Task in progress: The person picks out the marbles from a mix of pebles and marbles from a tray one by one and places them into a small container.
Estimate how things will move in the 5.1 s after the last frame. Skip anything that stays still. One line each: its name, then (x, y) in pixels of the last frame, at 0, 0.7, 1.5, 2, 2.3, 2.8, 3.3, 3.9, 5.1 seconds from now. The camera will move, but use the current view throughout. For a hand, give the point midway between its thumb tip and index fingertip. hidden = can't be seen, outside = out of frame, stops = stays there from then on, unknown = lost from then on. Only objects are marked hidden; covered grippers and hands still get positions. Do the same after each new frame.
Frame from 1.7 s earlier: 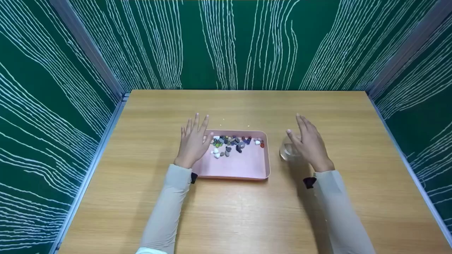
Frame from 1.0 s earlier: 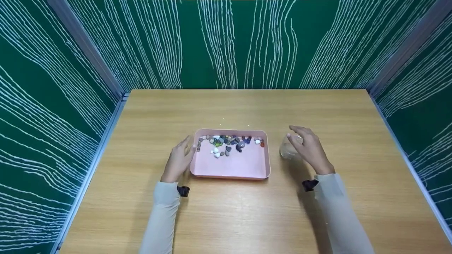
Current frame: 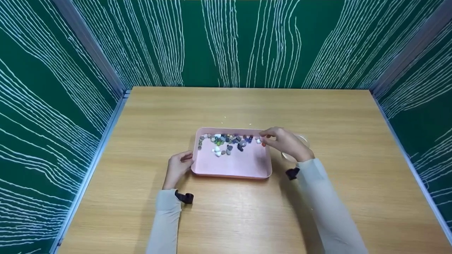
small glass marble: hidden hidden hidden hidden hidden hidden (234, 140) (234, 141) (245, 134)
right hand: (269, 137) (246, 133) (241, 136) (243, 140) (242, 141) (241, 141) (242, 142) (243, 142) (252, 135)

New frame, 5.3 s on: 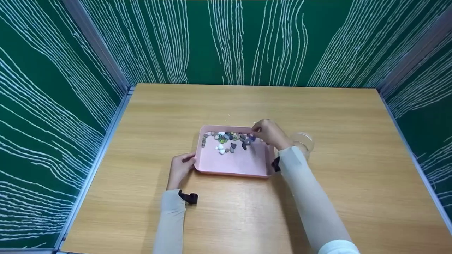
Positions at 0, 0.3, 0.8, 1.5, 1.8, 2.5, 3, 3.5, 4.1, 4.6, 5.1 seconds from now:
small glass marble: (253, 131) (261, 130) (272, 131) (287, 134) (291, 136) (295, 139) hidden hidden hidden hidden hidden
right hand: (261, 132) (270, 131) (280, 131) (295, 134) (300, 137) (304, 139) (302, 139) (298, 138) (288, 137) (278, 135) (269, 135)

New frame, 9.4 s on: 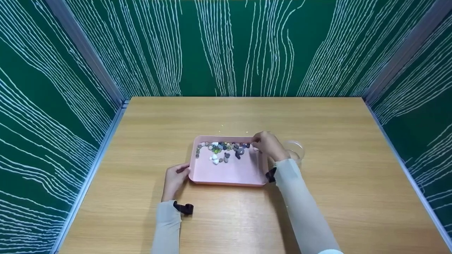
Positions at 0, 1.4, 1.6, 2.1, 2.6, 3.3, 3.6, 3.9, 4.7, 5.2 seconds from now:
dark blue glass marble: (252, 143) (281, 141) (284, 142) (287, 145) (288, 146) hidden hidden hidden hidden hidden
right hand: (261, 142) (290, 141) (292, 142) (296, 145) (297, 146) (296, 144) (295, 143) (292, 142) (276, 139) (265, 140)

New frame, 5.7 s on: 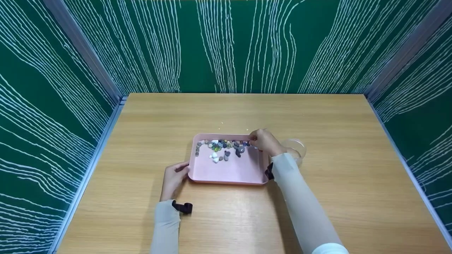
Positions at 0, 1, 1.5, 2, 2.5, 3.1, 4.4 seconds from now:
dark blue glass marble: (245, 143) hidden hidden (245, 144) (245, 145) (245, 142) (262, 134)
right hand: (258, 140) (255, 143) (255, 145) (255, 145) (254, 144) (254, 142) (271, 135)

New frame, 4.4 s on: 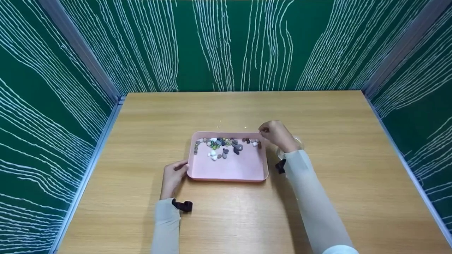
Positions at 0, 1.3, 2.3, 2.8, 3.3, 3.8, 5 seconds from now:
dark blue glass marble: (260, 131) (281, 136) (288, 141) (289, 142) hidden hidden hidden
right hand: (269, 132) (289, 135) (297, 140) (298, 142) (298, 141) (293, 138) (269, 132)

